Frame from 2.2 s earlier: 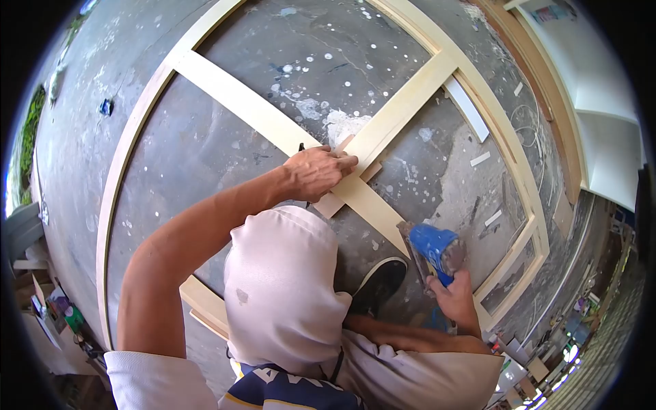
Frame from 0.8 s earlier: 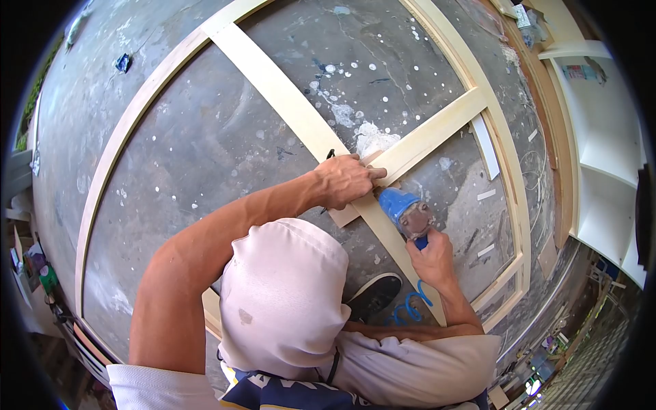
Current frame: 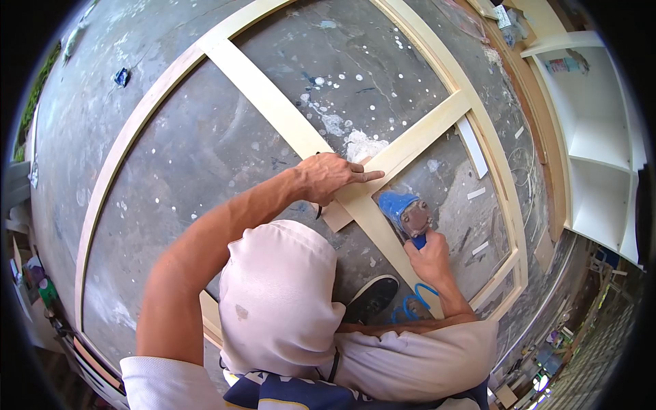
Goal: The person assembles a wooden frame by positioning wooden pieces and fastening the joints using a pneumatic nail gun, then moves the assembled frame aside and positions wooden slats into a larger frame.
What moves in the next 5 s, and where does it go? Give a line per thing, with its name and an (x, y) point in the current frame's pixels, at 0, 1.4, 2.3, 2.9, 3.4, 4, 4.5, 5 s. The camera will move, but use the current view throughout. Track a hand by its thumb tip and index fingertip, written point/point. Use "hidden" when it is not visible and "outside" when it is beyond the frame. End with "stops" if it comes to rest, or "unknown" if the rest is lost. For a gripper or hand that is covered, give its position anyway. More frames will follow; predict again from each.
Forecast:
blue pneumatic nail gun: (406, 215) (388, 196) (391, 205) (395, 207) (394, 209) (403, 217) (449, 268) (469, 246)
left hand: (326, 190)/(371, 174) (324, 181)/(382, 165) (329, 177)/(383, 174) (328, 179)/(381, 174) (331, 180)/(380, 177) (334, 197)/(385, 169) (370, 119)/(379, 89) (461, 128)/(464, 99)
right hand: (410, 241)/(414, 237) (394, 223)/(399, 216) (398, 230)/(403, 225) (399, 234)/(403, 227) (401, 234)/(404, 227) (410, 249)/(412, 230) (441, 290)/(448, 285) (466, 270)/(472, 268)

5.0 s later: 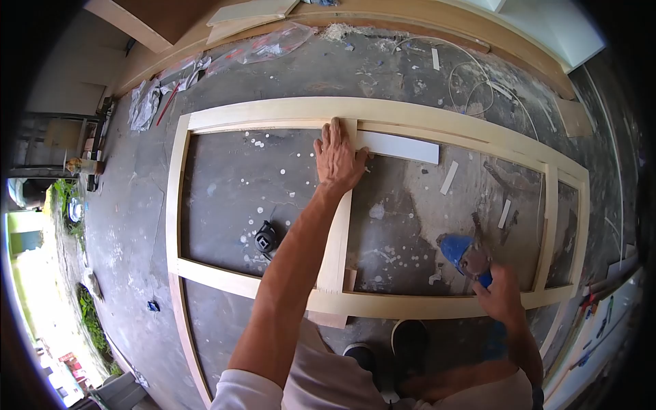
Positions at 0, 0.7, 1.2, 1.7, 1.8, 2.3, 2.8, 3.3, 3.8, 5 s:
blue pneumatic nail gun: (466, 256) (390, 63) (415, 125) (388, 86) (370, 73) (335, 74) (333, 81) (336, 80) (316, 80) (330, 82)
left hand: (366, 150)/(341, 122) (354, 142)/(336, 116) (349, 118)/(343, 97) (341, 122)/(342, 99) (341, 122)/(342, 100) (342, 123)/(343, 100) (342, 123)/(343, 99) (340, 122)/(342, 97) (331, 121)/(343, 101) (333, 122)/(346, 99)
right hand: (477, 284)/(485, 275) (435, 119)/(437, 112) (447, 179)/(448, 171) (435, 139)/(432, 128) (426, 120)/(425, 112) (400, 104)/(397, 99) (401, 108)/(400, 102) (402, 107)/(405, 101) (380, 107)/(379, 102) (391, 110)/(387, 105)

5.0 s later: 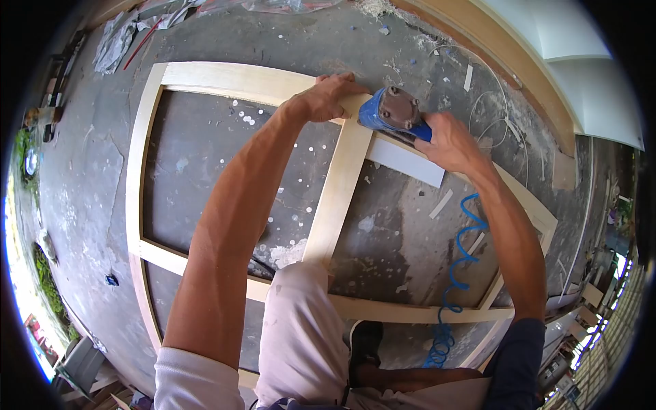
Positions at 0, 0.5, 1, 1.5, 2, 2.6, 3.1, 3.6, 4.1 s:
blue pneumatic nail gun: (394, 114) (397, 114) (407, 117) (418, 122) (495, 327) (427, 376) (431, 383) hidden hidden
narrow wooden frame with crossbar: (355, 207) (355, 207) (355, 207) (355, 207) (355, 207) (355, 207) (355, 207) (351, 191) (392, 173)
left hand: (346, 119)/(369, 96) (344, 119)/(370, 96) (343, 115)/(367, 91) (337, 115)/(363, 89) (341, 115)/(367, 94) (295, 174)/(288, 149) (287, 306)/(283, 270) (271, 310)/(272, 291) (213, 364)/(232, 396)
right hand: (424, 141)/(418, 129) (423, 140)/(417, 126) (430, 145)/(422, 129) (428, 147)/(428, 140) (471, 333)/(486, 315) (416, 371)/(428, 373) (439, 334)/(459, 319) (435, 331)/(450, 319) (537, 347)/(543, 350)

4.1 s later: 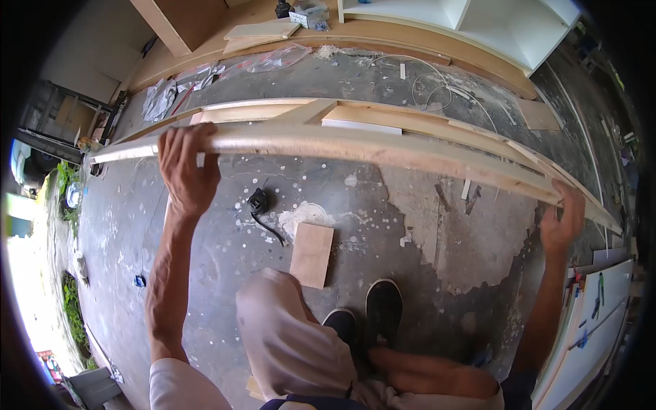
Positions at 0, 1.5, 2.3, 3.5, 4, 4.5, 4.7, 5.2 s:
narrow wooden frame with crossbar: (354, 133) (362, 190) (387, 212) (346, 212) stops
left hand: (207, 144)/(210, 128) (297, 97)/(303, 75) (303, 121)/(309, 100) (336, 143)/(321, 125) (337, 136)/(321, 123) (339, 136)/(327, 123) (341, 134)/(325, 121) (336, 137)/(327, 110)
right hand: (558, 194)/(559, 183) (463, 123)/(468, 100) (470, 184)/(477, 170) (464, 350)/(474, 356) (466, 356)/(474, 362) (473, 357)/(478, 364) (478, 353)/(483, 360) (499, 211)/(506, 220)

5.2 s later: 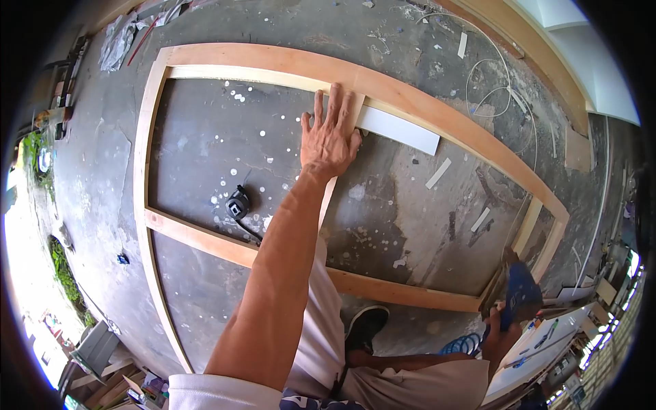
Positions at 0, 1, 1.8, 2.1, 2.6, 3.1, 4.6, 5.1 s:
blue pneumatic nail gun: (516, 290) (395, 88) (395, 88) (374, 77) (370, 76) (382, 81) (477, 298) (479, 357)
left hand: (351, 132)/(346, 91) (353, 140)/(339, 89) (353, 135)/(321, 88) unknown
right hand: (494, 307)/(496, 311) (418, 108)/(426, 103) (418, 109)/(425, 105) (399, 96)/(406, 93) (395, 95)/(402, 91) (405, 101)/(414, 99) (468, 308)/(473, 290) (469, 360)/(475, 351)

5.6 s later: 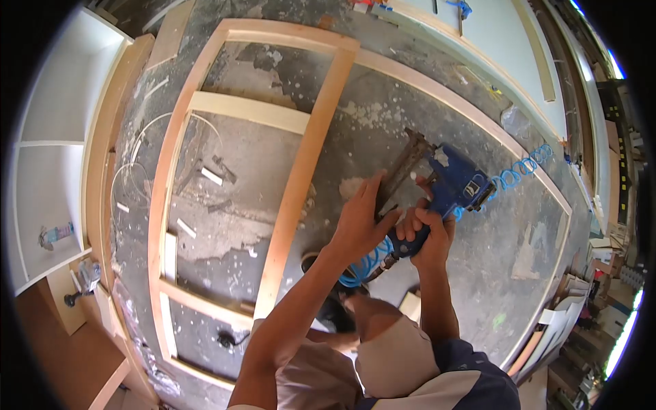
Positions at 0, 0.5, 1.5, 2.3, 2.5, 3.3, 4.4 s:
blue pneumatic nail gun: (439, 193) (625, 307) (558, 95) (512, 30) (521, 27) (567, 45) (573, 42)
strip of nails: (435, 6) (435, 6) (435, 6) outside hidden hidden hidden
left hand: (393, 216)/(381, 170) (524, 378)/(512, 358) (456, 27)/(445, 32) (468, 6)/(458, 4) (524, 2)/outside unknown

